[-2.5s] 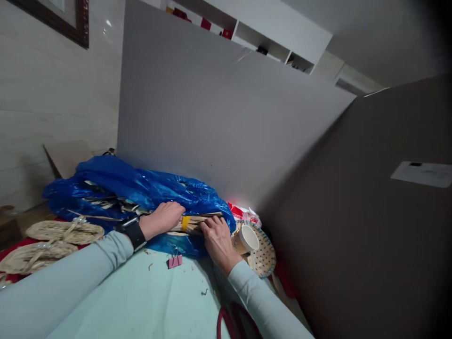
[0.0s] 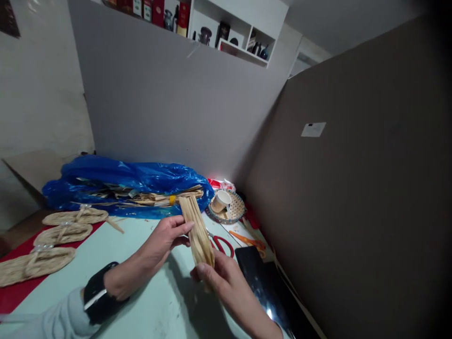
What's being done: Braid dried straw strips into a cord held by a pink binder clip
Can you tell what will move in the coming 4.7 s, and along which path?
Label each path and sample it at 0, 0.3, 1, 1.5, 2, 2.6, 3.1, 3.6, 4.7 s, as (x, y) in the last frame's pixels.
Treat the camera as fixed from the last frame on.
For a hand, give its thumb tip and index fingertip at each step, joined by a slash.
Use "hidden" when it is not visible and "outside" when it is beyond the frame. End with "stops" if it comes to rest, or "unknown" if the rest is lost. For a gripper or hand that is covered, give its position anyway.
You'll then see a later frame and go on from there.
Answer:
wide dried straw husk: (198, 240) (194, 294) (198, 286) (189, 287) (186, 290) (186, 286) (165, 277) (175, 270) (182, 273)
narrow dried straw strips: hidden hidden hidden hidden hidden hidden (237, 229) (197, 275) (197, 309)
left hand: (197, 222)/(204, 225) (200, 260)/(201, 254) (195, 260)/(187, 267) (189, 256)/(185, 254) (195, 260)/(193, 247) (201, 271)/(203, 258) (183, 268)/(184, 264) (198, 262)/(197, 254) (202, 281)/(203, 264)
right hand: (201, 255)/(199, 259) (197, 264)/(197, 260) (204, 266)/(204, 260) (203, 271)/(208, 259) (209, 267)/(214, 252) (201, 269)/(201, 265) (244, 238)/(246, 242) (192, 283)/(195, 268) (192, 283)/(189, 278)

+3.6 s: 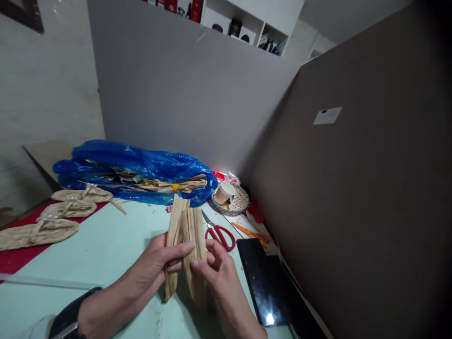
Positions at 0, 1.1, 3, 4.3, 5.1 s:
wide dried straw husk: (174, 247) (181, 251) (158, 245) (174, 260) (167, 265)
narrow dried straw strips: (196, 254) (194, 287) (279, 280) (191, 290) (326, 286)
left hand: (198, 241)/(197, 235) (201, 260)/(203, 246) (183, 237)/(174, 240) (203, 253)/(193, 264) (196, 256)/(181, 259)
right hand: (190, 258)/(194, 248) (191, 258)/(187, 256) (233, 274)/(228, 276) (188, 256)/(199, 268) (294, 297)/(297, 301)

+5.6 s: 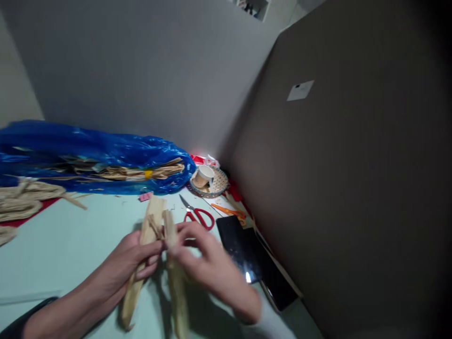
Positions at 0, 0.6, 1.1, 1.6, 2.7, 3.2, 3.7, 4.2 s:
wide dried straw husk: (142, 259) (145, 262) (154, 269) (162, 274) (135, 293) (163, 242) (109, 258) (112, 263)
narrow dried straw strips: (175, 273) (227, 209) (261, 252) stops
pink binder clip: (145, 197) (145, 197) (145, 197) (145, 197) (145, 197) (145, 197) (143, 197) (163, 210)
left hand: (175, 245)/(161, 247) (169, 235)/(171, 236) (174, 238)/(180, 250) (168, 230)/(161, 240) (174, 238)/(170, 251) (174, 237)/(169, 257) (139, 208)/(141, 223) (145, 208)/(148, 224)
right hand: (176, 249)/(183, 254) (230, 217)/(230, 218) (175, 222)/(181, 235) (170, 224)/(171, 235) (162, 233)/(169, 239) (166, 225)/(172, 244) (142, 196)/(144, 192) (166, 203)/(168, 201)

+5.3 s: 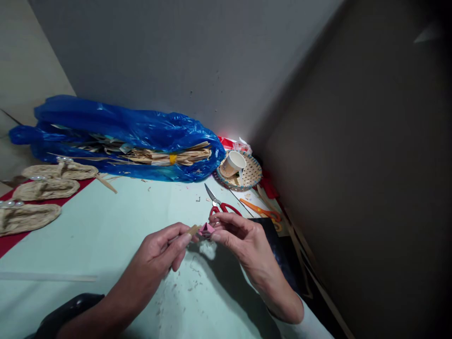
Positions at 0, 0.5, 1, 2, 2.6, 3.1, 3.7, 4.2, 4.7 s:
wide dried straw husk: (191, 233) (194, 234) (194, 236) (191, 242) (174, 283) (181, 260) (185, 263) (186, 268) (186, 285)
pink binder clip: (206, 230) (207, 231) (204, 232) (199, 235) (196, 230) (196, 201) (196, 200) (195, 205) (201, 221)
left hand: (193, 231)/(194, 246) (197, 237)/(199, 249) (195, 238)/(202, 242) (198, 243)/(194, 264) (202, 232)/(202, 249) (207, 213)/(200, 226) (206, 218)/(199, 227) (208, 224)/(200, 231) (208, 243)/(203, 248)
right hand: (207, 234)/(210, 222) (210, 229)/(214, 223) (206, 231)/(211, 226) (198, 237)/(206, 228) (199, 224)/(206, 215) (203, 199)/(200, 199) (205, 196)/(199, 196) (205, 202)/(197, 202) (211, 218)/(206, 213)

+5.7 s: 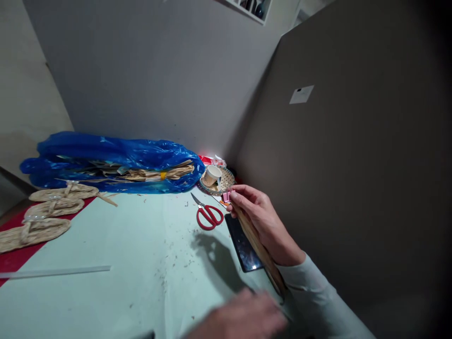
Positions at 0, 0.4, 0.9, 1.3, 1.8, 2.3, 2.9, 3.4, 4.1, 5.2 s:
wide dried straw husk: (258, 249) (209, 257) (191, 245) (186, 246) (184, 249) (186, 249) (186, 251) (185, 247) (183, 254) (185, 255)
pink binder clip: (227, 197) (197, 207) (189, 206) (187, 208) (188, 209) (188, 207) (190, 206) (190, 205) (186, 206) (186, 207)
left hand: (248, 318)/(255, 291) (192, 212)/(196, 214) (194, 203)/(189, 211) (191, 204)/(188, 208) (189, 206)/(189, 209) (191, 213)/(185, 207) (191, 222)/(187, 224) (191, 219)/(186, 220) (192, 218)/(184, 230) (191, 223)/(183, 227)
right hand: (231, 191)/(230, 192) (200, 206)/(203, 206) (191, 208)/(192, 201) (189, 221)/(184, 215) (189, 223)/(184, 217) (188, 229)/(187, 222) (195, 228)/(192, 222) (192, 224)/(191, 222) (191, 217)/(187, 213) (189, 226)/(190, 217)

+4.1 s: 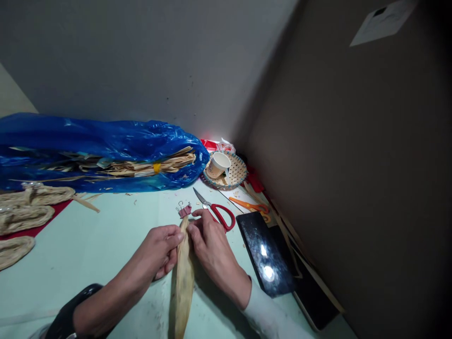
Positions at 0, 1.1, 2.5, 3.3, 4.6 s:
wide dried straw husk: (184, 281) (187, 280) (178, 271) (186, 279) (189, 277)
left hand: (193, 231)/(183, 245) (193, 236)/(182, 240) (187, 233)/(174, 248) (161, 338)/(148, 327) (195, 227)/(182, 236)
right hand: (192, 226)/(188, 219) (190, 235)/(191, 223) (192, 239)/(191, 232) (194, 238)/(190, 229) (188, 241)/(189, 237)

